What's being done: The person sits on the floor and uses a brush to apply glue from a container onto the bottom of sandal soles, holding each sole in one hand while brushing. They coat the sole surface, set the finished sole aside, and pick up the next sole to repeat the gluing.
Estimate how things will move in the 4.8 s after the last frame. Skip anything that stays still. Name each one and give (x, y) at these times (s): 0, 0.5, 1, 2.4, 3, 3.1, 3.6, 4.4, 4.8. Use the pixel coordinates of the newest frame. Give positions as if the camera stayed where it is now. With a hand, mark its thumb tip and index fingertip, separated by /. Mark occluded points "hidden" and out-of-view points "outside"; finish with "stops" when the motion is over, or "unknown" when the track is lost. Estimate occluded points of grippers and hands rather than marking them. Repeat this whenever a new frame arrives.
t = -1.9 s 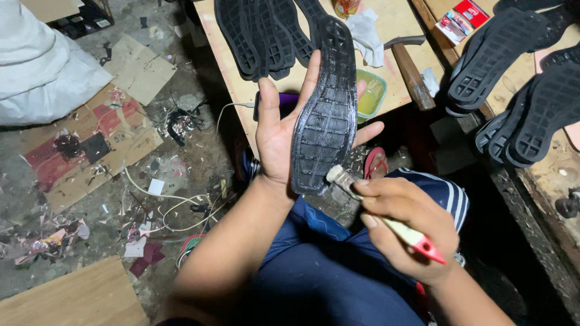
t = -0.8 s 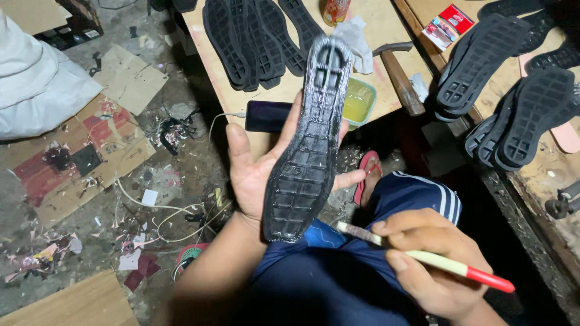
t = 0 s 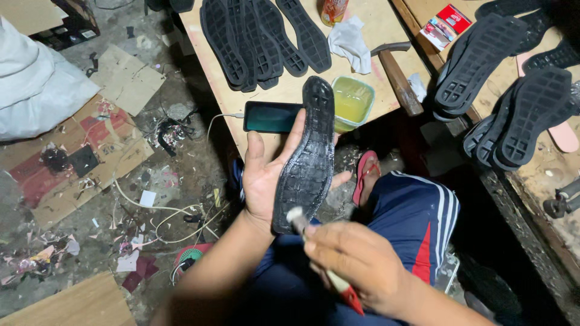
black rubber sandal sole: (308, 158) (308, 183) (325, 160) outside outside outside outside outside hidden
cream brush with red tip: (328, 264) (396, 113) (378, 88) (368, 106) stops
left hand: (248, 131)/(310, 110) (229, 167)/(312, 149) (230, 169)/(314, 155) (496, 288)/(494, 315) (342, 192)/(369, 216) (340, 191)/(363, 216) (345, 202)/(349, 212) (324, 199)/(329, 209) (290, 204)/(297, 213)
right hand: (314, 256)/(312, 240) (387, 113)/(399, 104) (369, 95)/(380, 80) outside/(508, 324) outside outside outside (458, 246)/(463, 239) (457, 134)/(479, 119)

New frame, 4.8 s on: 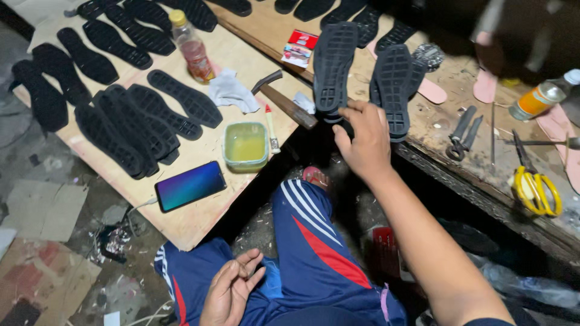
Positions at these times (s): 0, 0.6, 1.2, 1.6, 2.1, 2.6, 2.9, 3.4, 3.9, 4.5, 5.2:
black rubber sandal sole: (333, 65) (335, 61) (254, 283) (197, 313) (221, 305) (206, 307) (214, 304) (218, 296) (242, 282) (248, 280) (240, 283)
cream brush with red tip: (271, 129) (271, 129) (271, 129) (271, 129) (272, 114) (291, 115) (241, 136) (267, 127) (280, 202) (280, 222) (291, 201)
left hand: (234, 263)/(245, 269) (198, 314)/(210, 322) (243, 304)/(216, 264) (174, 305)/(195, 259) (204, 301)/(220, 258) (180, 302)/(193, 259) (192, 311)/(202, 256) (199, 304)/(200, 242) (224, 304)/(216, 227) (228, 311)/(228, 229) (223, 312)/(222, 231)
right hand: (338, 130)/(345, 111) (323, 91)/(331, 76) (285, 237)/(267, 246) (272, 132)/(280, 121) (268, 128)/(281, 119) (284, 121)/(289, 116) (239, 145)/(239, 136) (262, 129)/(264, 123) (270, 205)/(269, 196) (266, 230)/(265, 219) (277, 206)/(279, 198)

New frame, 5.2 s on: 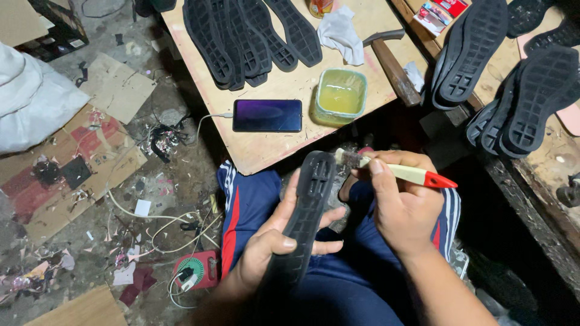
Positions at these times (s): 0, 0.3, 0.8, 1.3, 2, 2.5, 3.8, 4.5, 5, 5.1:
black rubber sandal sole: (299, 226) (290, 232) (291, 239) (275, 229) (262, 206) (279, 207) (293, 191) (270, 190) (278, 170) (282, 167)
cream brush with red tip: (395, 169) (379, 186) (398, 185) (386, 97) (362, 82) (353, 163) (369, 143) (353, 71) (365, 155) (354, 172)
left hand: (294, 246)/(303, 169) (278, 239)/(300, 170) (276, 244)/(312, 179) (264, 217)/(294, 177) (235, 219)/(281, 162) (251, 228)/(297, 161) (259, 204)/(307, 147) (240, 201)/(275, 139) (254, 183)/(280, 120) (257, 185)/(283, 119)
right hand: (379, 168)/(383, 161) (361, 190)/(364, 177) (380, 184)/(386, 170) (384, 98)/(385, 91) (370, 90)/(372, 85) (357, 171)/(359, 157) (383, 147)/(387, 133) (361, 83)/(364, 75) (379, 150)/(376, 143) (366, 168)/(363, 159)

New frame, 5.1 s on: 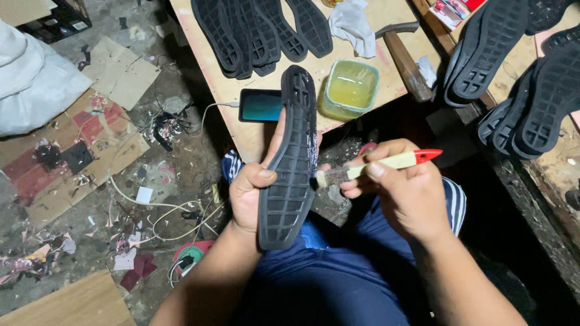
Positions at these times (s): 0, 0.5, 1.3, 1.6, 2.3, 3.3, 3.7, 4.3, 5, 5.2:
black rubber sandal sole: (291, 159) (291, 159) (304, 137) (304, 139) (305, 133) (337, 146) (321, 141) (313, 139) (329, 168) (310, 167)
cream brush with red tip: (379, 167) (374, 202) (393, 208) (384, 232) (372, 241) (381, 210) (364, 241) (398, 235) (363, 203) (446, 166)
left hand: (266, 176)/(293, 110) (265, 176)/(292, 110) (276, 157)/(300, 95) (276, 153)/(300, 93) (277, 149)/(293, 86) (310, 151)/(343, 104) (292, 136)/(317, 94) (282, 140)/(309, 92) (271, 145)/(342, 125) (235, 156)/(317, 127)
right hand: (377, 164)/(374, 154) (358, 208)/(360, 194) (374, 209)/(386, 195) (361, 225)/(374, 216) (349, 238)/(355, 229) (366, 220)/(365, 203) (356, 251)/(348, 234) (374, 235)/(375, 219) (352, 208)/(351, 190) (419, 165)/(425, 150)

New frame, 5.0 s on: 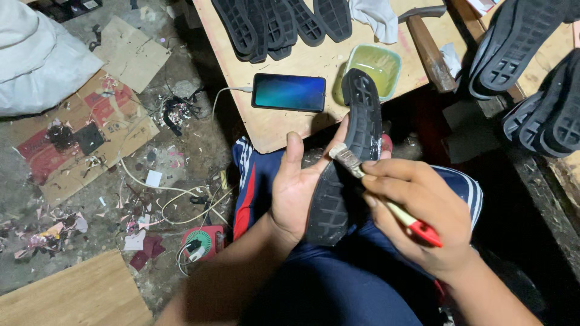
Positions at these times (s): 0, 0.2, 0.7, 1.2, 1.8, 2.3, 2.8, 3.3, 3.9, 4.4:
black rubber sandal sole: (349, 158) (331, 157) (292, 177) (298, 177) (330, 167) (328, 174) (334, 175) (329, 169) (327, 187) (307, 186)
cream brush with red tip: (385, 196) (484, 160) (387, 67) (432, 77) (391, 165) (388, 185) (395, 174) (348, 232) (459, 121) (469, 136)
left hand: (289, 131)/(363, 114) (253, 142)/(339, 114) (216, 140)/(306, 113) (233, 143)/(304, 119) (278, 144)/(331, 110) (268, 143)/(344, 120) (275, 140)/(348, 134) (274, 124)/(346, 107) (275, 146)/(350, 133) (261, 144)/(328, 132)
right hand: (373, 200)/(373, 182) (452, 158)/(460, 141) (379, 72)/(383, 61) (427, 72)/(425, 74) (380, 162)/(386, 155) (373, 189)/(382, 177) (375, 179)/(388, 168) (334, 239)/(341, 225) (440, 119)/(449, 114) (475, 135)/(467, 129)

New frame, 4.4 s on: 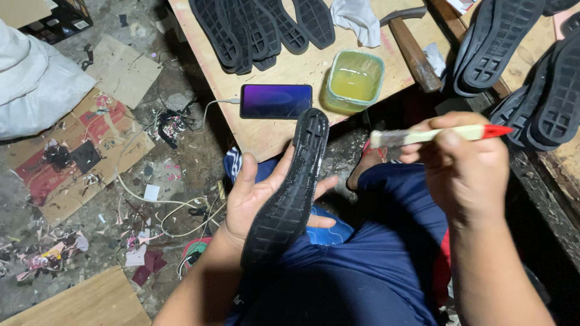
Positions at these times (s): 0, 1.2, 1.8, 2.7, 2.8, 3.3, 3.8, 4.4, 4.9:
black rubber sandal sole: (290, 192) (299, 197) (303, 184) (329, 143) (333, 142) (349, 181) (347, 159) (345, 145) (331, 139)
cream brush with red tip: (440, 135) (389, 147) (329, 226) (352, 238) (347, 257) (376, 267) (364, 275) (390, 285) (395, 269)
left hand: (244, 155)/(308, 138) (249, 169)/(319, 151) (259, 144)/(316, 131) (275, 104)/(337, 84) (282, 102)/(343, 89) (303, 135)/(367, 122) (293, 117)/(357, 97) (289, 107)/(347, 81) (270, 103)/(333, 75)
right hand: (445, 134)/(437, 129) (379, 154)/(379, 139) (322, 235)/(323, 222) (336, 249)/(340, 232) (336, 259)/(341, 247) (356, 259)/(361, 255) (355, 278)/(353, 263) (371, 284)/(374, 275) (383, 275)/(388, 266)

